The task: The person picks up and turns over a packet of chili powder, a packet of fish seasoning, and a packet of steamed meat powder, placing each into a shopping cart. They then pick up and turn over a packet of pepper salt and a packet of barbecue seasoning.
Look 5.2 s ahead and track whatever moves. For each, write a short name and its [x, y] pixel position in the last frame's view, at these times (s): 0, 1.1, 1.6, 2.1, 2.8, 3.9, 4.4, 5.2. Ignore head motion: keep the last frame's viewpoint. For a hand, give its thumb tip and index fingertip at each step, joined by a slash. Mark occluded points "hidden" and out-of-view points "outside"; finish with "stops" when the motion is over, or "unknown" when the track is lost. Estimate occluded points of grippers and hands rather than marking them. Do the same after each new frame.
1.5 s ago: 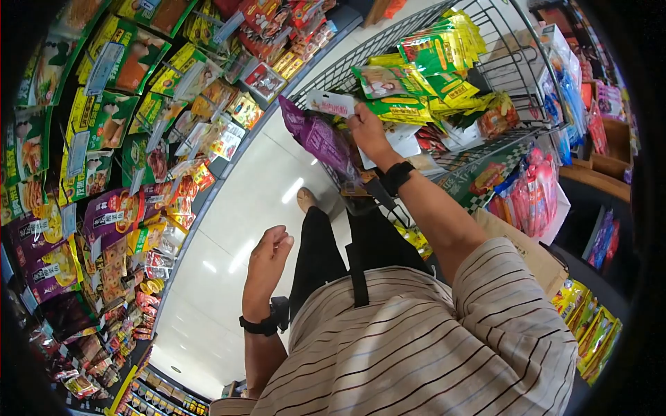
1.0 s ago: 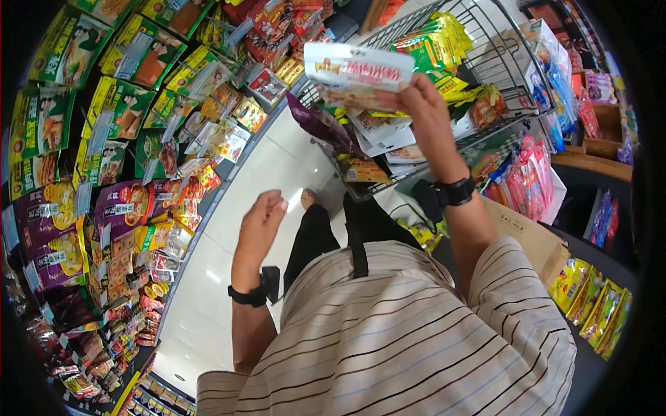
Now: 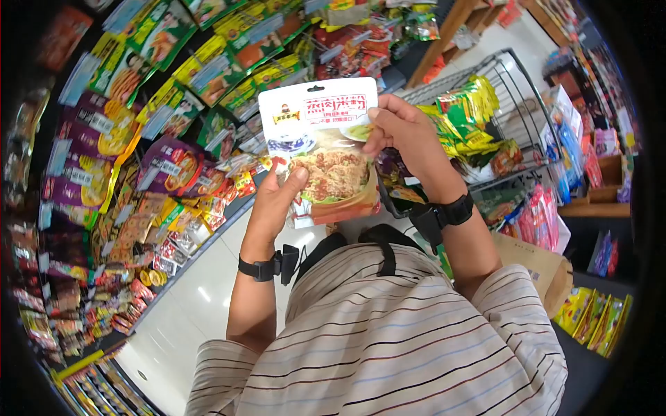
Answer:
white steamed meat powder packet: [323, 151] [353, 214] [350, 212] [368, 217] [396, 212] [318, 250] [330, 236] [314, 216]
left hand: [304, 169]/[301, 153] [337, 232]/[332, 215] [323, 241]/[316, 222] [346, 252]/[334, 227] [367, 245]/[352, 223] [298, 269]/[296, 258] [310, 253]/[307, 243] [299, 235]/[299, 231]
right hand: [375, 110]/[366, 113] [394, 184]/[382, 175] [387, 189]/[374, 170] [399, 188]/[384, 175] [430, 175]/[415, 165] [334, 225]/[323, 222] [349, 210]/[338, 208] [332, 185]/[323, 189]

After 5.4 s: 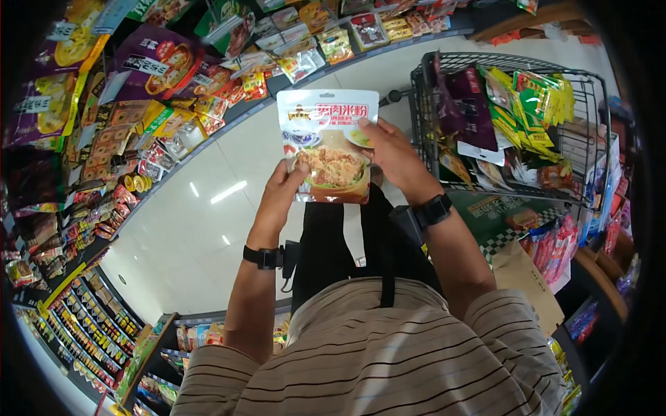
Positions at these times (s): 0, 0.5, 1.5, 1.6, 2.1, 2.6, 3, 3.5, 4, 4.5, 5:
white steamed meat powder packet: [329, 147] [298, 115] [318, 101] [318, 100] [314, 96] [293, 101] [300, 108] [306, 112] stops
left hand: [304, 165]/[304, 155] [281, 129]/[282, 123] [301, 105]/[300, 108] [300, 104]/[299, 107] [312, 105]/[302, 96] [280, 100]/[295, 98] [282, 106]/[298, 104] [283, 115]/[299, 114] unknown
right hand: [364, 119]/[351, 119] [324, 97]/[317, 97] [335, 84]/[331, 85] [335, 85]/[330, 86] [317, 102]/[313, 104] [316, 107]/[317, 104] [318, 107]/[319, 111] [325, 110]/[324, 115] [329, 105]/[323, 114] stops

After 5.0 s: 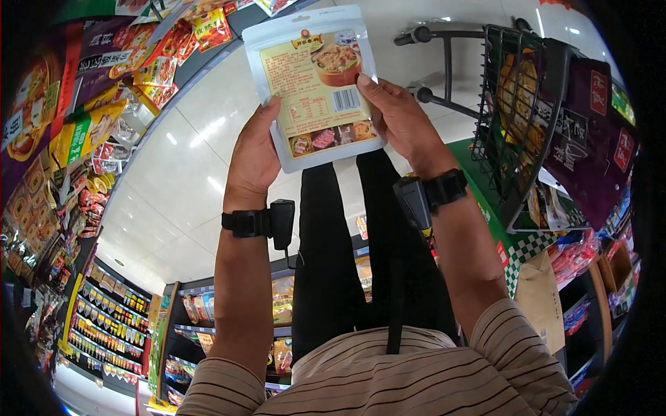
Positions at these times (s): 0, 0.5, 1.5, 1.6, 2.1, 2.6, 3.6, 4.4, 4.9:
white steamed meat powder packet: [315, 88] [301, 86] [308, 49] [305, 47] [285, 6] outside outside outside outside
left hand: [273, 98]/[295, 86] [278, 93]/[293, 86] [271, 49]/[274, 38] [269, 44]/[272, 34] [252, 3]/outside outside outside outside outside
right hand: [363, 77]/[346, 83] [345, 82]/[351, 62] [347, 25]/[334, 27] [343, 14]/[331, 14] outside outside outside outside outside

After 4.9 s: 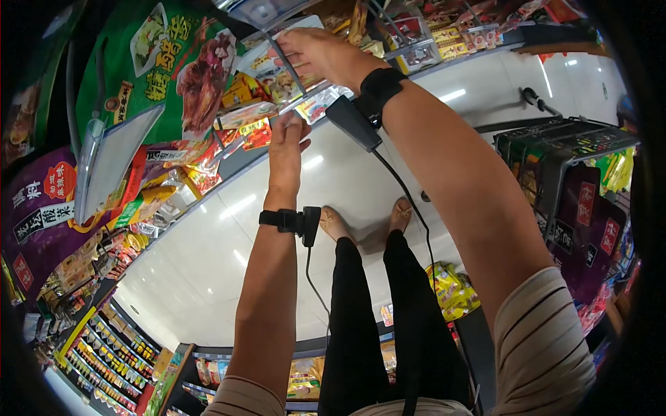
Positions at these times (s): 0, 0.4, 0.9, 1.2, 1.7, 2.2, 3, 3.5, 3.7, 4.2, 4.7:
left hand: [295, 118]/[294, 112] [295, 142]/[291, 136] [290, 174]/[290, 166] [333, 247]/[335, 243] unknown
right hand: [283, 34]/[275, 45] [276, 37]/[271, 47] [303, 42]/[294, 48] [380, 146]/[375, 141] [410, 328]/[396, 330] [487, 362]/[472, 363] [605, 322]/[598, 315] unknown

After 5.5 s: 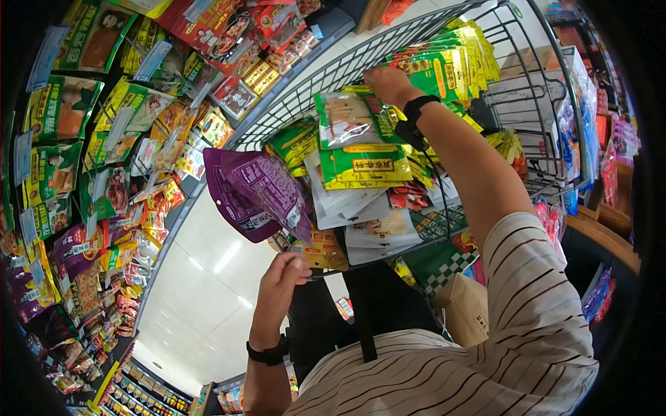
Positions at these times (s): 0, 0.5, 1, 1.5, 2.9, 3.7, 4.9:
green and yellow pepper salt packet: [359, 89] [358, 88] [355, 80] [330, 97] [181, 333] [165, 321] [145, 345]
left hand: [296, 260]/[305, 258] [295, 258]/[304, 257] [297, 266]/[306, 263] [270, 283]/[280, 274] [167, 339]/[175, 331] [157, 325]/[162, 314] [138, 351]/[137, 338]
right hand: [373, 83]/[370, 81] [370, 80]/[370, 81] [371, 69]/[371, 68] [394, 54]/[393, 65] [189, 337]/[188, 326] [169, 330]/[165, 318] [144, 346]/[140, 337]

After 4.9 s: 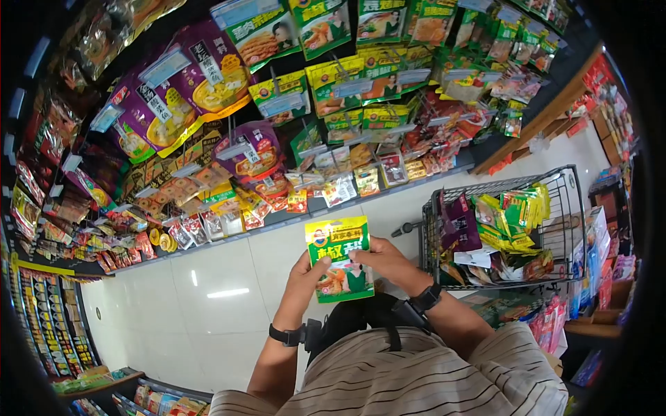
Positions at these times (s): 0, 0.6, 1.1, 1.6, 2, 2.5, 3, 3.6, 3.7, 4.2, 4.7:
green and yellow pepper salt packet: [340, 259] [397, 244] [415, 239] [419, 239] [415, 241] [376, 259] [328, 262] [301, 248] [300, 246] [302, 207] [315, 122]
left hand: [327, 259]/[331, 249] [384, 243]/[383, 237] [403, 240]/[402, 237] [409, 242]/[406, 236] [405, 246]/[402, 242] [370, 261]/[369, 252] [319, 264]/[322, 254] [286, 254]/[291, 242] [283, 253]/[289, 240] [279, 206]/[286, 191] [289, 117]/[296, 102]
right hand: [352, 255]/[345, 249] [409, 242]/[399, 240] [428, 237]/[419, 234] [435, 236]/[426, 234] [431, 242]/[422, 239] [390, 260]/[381, 254] [338, 264]/[333, 258] [311, 247]/[305, 242] [312, 243]/[305, 237] [323, 202]/[314, 191] [389, 73]/[376, 70]

